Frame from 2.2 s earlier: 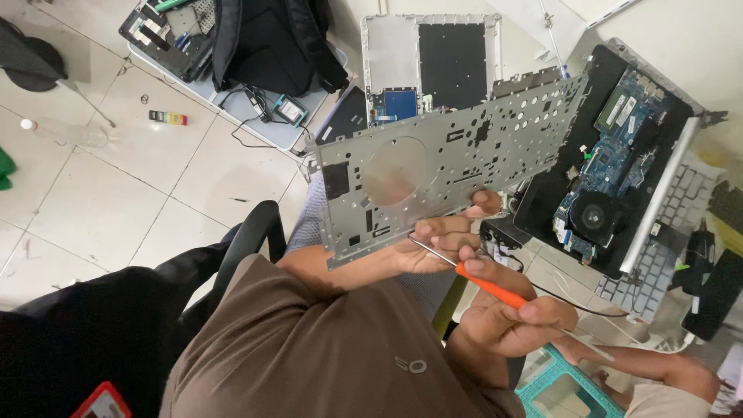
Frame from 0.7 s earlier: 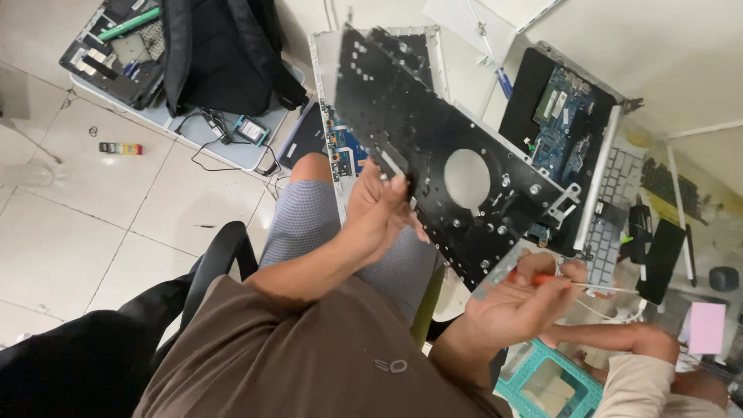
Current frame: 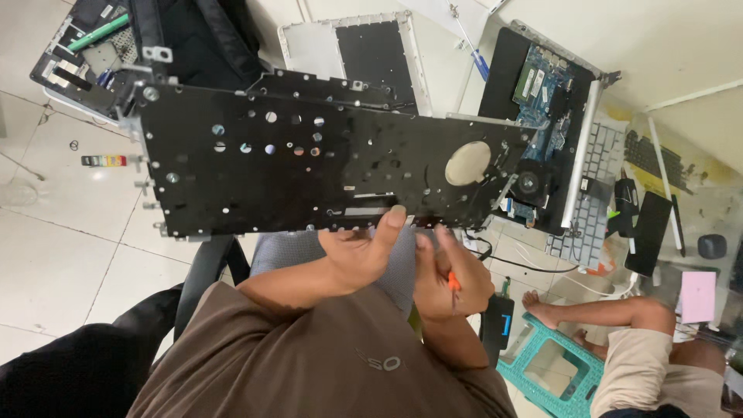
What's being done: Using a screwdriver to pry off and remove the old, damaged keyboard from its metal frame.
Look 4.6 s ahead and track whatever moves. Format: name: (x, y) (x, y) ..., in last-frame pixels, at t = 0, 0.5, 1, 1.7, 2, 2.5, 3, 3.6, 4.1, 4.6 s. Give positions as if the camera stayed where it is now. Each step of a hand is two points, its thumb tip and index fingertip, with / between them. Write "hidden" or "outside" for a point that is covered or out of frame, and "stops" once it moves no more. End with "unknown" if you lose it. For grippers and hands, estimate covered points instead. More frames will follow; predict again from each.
perforated metal keyboard plate: (331, 160) (337, 195) (342, 196) (345, 163) (329, 132) (362, 125) (393, 137) (399, 146) (394, 141) (384, 163)
orange-handled screwdriver: (453, 282) (452, 267) (462, 263) (440, 238) (478, 239) (473, 225) (481, 230) (461, 244) (472, 242) (441, 243)
left hand: (374, 224)/(393, 217) (403, 219)/(399, 215) (418, 217)/(401, 211) (403, 210)/(387, 196) (388, 195)/(378, 184) (381, 179)/(382, 182) (339, 174)/(340, 169) (331, 179)/(329, 166) (327, 173)/(339, 176) (365, 213)/(370, 202)
right hand: (422, 239)/(439, 238) (423, 231)/(435, 226) (430, 232)/(444, 222) (427, 216)/(427, 209) (456, 232)/(447, 238) (465, 206)/(458, 222) (492, 207)/(468, 231) (446, 229)/(433, 219) (463, 229)/(459, 218) (450, 220)/(445, 257)

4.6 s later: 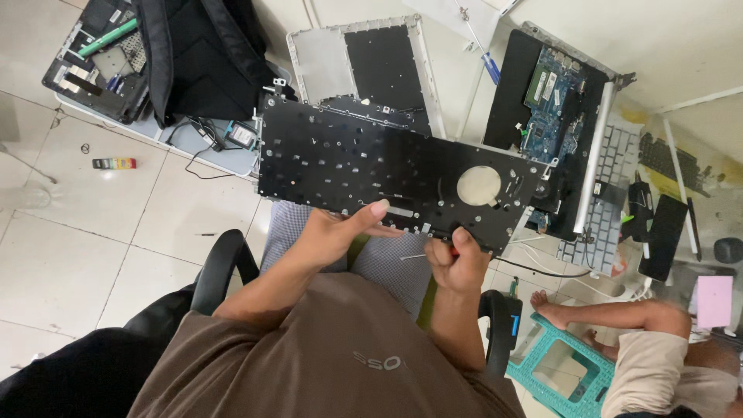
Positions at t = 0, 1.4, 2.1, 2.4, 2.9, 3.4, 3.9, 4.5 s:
perforated metal keyboard plate: (397, 170) (392, 197) (362, 168) (369, 173) stops
orange-handled screwdriver: (455, 251) (455, 247) (496, 274) (485, 264) (490, 264) (490, 264) (492, 270) (479, 265)
left hand: (377, 220)/(382, 208) (391, 221)/(391, 208) (368, 207)/(370, 192) (371, 210)/(375, 199) (375, 210)/(380, 197) (374, 211)/(380, 202) (379, 222)/(381, 214) (390, 213)/(395, 207)
right hand: (464, 228)/(459, 265) (431, 231)/(433, 233) (493, 282)/(481, 257) (471, 262)/(467, 244) (481, 262)/(471, 243) (480, 260)/(471, 244) (483, 269)/(473, 250) (463, 260)/(458, 246)

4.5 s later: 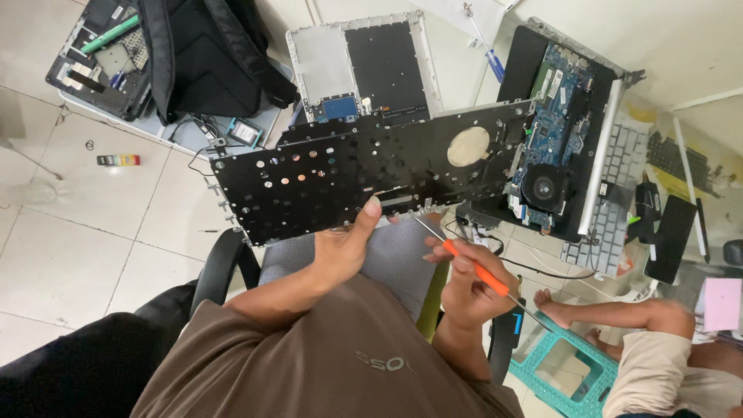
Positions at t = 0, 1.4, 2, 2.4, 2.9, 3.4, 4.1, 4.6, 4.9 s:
perforated metal keyboard plate: (371, 172) (376, 171) (377, 172) (374, 170) (369, 154) (390, 159) (410, 163) (373, 141) (372, 141)
orange-handled screwdriver: (477, 268) (470, 266) (469, 267) (468, 248) (477, 250) (447, 222) (438, 233) (463, 217) (499, 263)
left hand: (388, 215)/(393, 208) (375, 207)/(382, 198) (385, 221)/(391, 217) (384, 208)/(389, 203) (376, 200)/(377, 189) (378, 212)/(385, 224) (379, 216)/(390, 207) (384, 216)/(392, 211) (386, 212)/(401, 215)
right hand: (461, 264)/(457, 248) (459, 268)/(452, 252) (453, 267)/(448, 249) (463, 248)/(449, 236) (472, 259)/(453, 244) (414, 222)/(411, 226) (403, 226)/(405, 256) (445, 211)/(433, 204) (482, 253)/(473, 238)

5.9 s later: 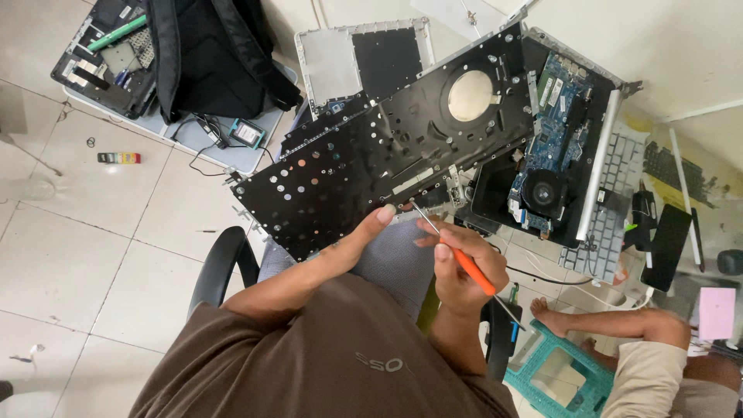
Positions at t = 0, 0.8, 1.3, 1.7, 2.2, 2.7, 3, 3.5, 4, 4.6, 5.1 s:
perforated metal keyboard plate: (388, 146) (387, 149) (384, 153) (387, 162) (412, 174) (420, 166) (414, 162) (416, 156) (422, 146) (424, 151) (459, 151)
orange-handled screwdriver: (470, 267) (462, 272) (462, 277) (460, 276) (465, 259) (472, 231) (470, 229) (468, 224) (473, 221) (479, 221) (509, 230)
left hand: (428, 214)/(410, 197) (422, 222)/(405, 205) (424, 228)/(407, 211) (415, 219)/(396, 216) (398, 211)/(391, 214) (388, 215)/(386, 213) (394, 199)/(396, 199) (393, 197)/(397, 222) (405, 219)/(396, 204) (413, 218)/(405, 196) (312, 167)/(342, 142)
right hand: (441, 253)/(443, 240) (437, 253)/(435, 244) (433, 256)/(433, 251) (432, 250)/(431, 243) (447, 241)/(421, 237) (455, 217)/(447, 240) (455, 210)/(450, 234) (449, 206)/(446, 226) (456, 203)/(453, 221) (467, 201)/(463, 228) (499, 211)/(490, 228)

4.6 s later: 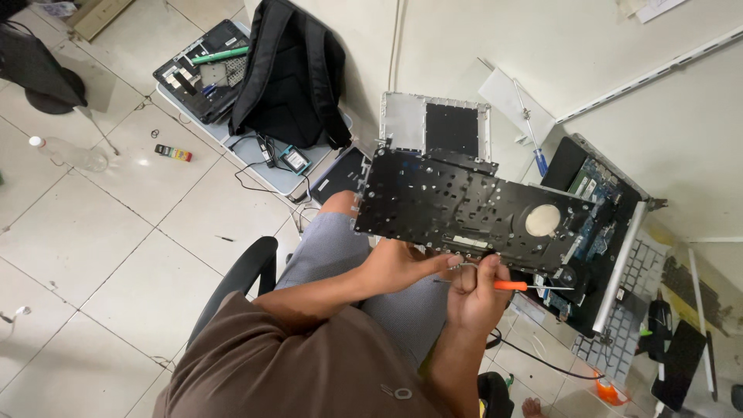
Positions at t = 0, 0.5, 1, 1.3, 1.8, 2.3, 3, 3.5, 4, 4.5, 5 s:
perforated metal keyboard plate: (471, 211) (504, 218) (485, 206) (465, 203) (451, 199) (422, 196) (409, 218) (544, 194) (459, 207) (453, 211) (464, 206)
orange-handled screwdriver: (506, 286) (534, 301) (517, 289) (526, 299) (570, 314) (545, 309) (537, 307) (585, 333) (564, 338) (545, 320) (567, 320)
silver laptop palmrest case: (437, 130) (437, 130) (437, 130) (437, 130) (437, 130) (437, 130) (437, 130) (429, 187) (453, 132) stops
left hand: (452, 265)/(448, 245) (379, 199)/(405, 186) (380, 207)/(378, 182) (366, 200)/(365, 172) (346, 195)/(346, 169) (337, 181)/(354, 168) (355, 191)/(359, 193) (388, 150)/(360, 144) (406, 202)/(404, 176) (393, 206)/(394, 192) (394, 221)/(385, 233)
right hand: (499, 265)/(490, 289) (527, 281)/(515, 294) (475, 262)/(484, 267) (503, 275)/(500, 279) (548, 282)/(550, 269) (516, 278)/(513, 278) (511, 282)/(506, 286) (567, 309)/(566, 321) (543, 317)/(537, 318) (562, 316)/(529, 276) (546, 299)/(537, 300)

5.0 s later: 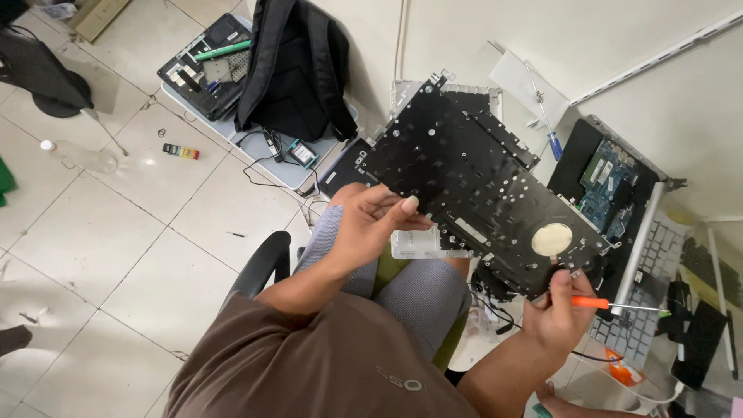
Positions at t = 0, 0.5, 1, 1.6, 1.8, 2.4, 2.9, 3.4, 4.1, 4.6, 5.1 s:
perforated metal keyboard plate: (481, 192) (495, 188) (521, 210) (511, 216) (506, 205) (512, 209) (528, 195) (526, 198) (515, 217) (521, 197) (538, 216)
orange-handled screwdriver: (587, 302) (609, 328) (518, 331) (526, 330) (514, 326) (520, 334) (492, 319) (490, 318) (517, 316) (496, 296) (495, 292)
left hand: (412, 209)/(403, 222) (431, 204)/(410, 229) (451, 237)/(447, 217) (447, 243)/(444, 228) (442, 240)/(441, 228) (448, 231)/(449, 232) (465, 216)/(460, 199) (461, 216)/(457, 201) (460, 234)/(456, 233) (458, 209)/(458, 198) (464, 232)/(460, 224)
right hand: (565, 282)/(555, 284) (665, 345)/(579, 306) (492, 299)/(494, 292) (500, 291)/(494, 286) (495, 294)/(492, 286) (502, 300)/(488, 297) (469, 301)/(471, 284) (472, 294)/(470, 281) (488, 282)/(473, 276) (489, 279)/(469, 266) (470, 264)/(462, 266)

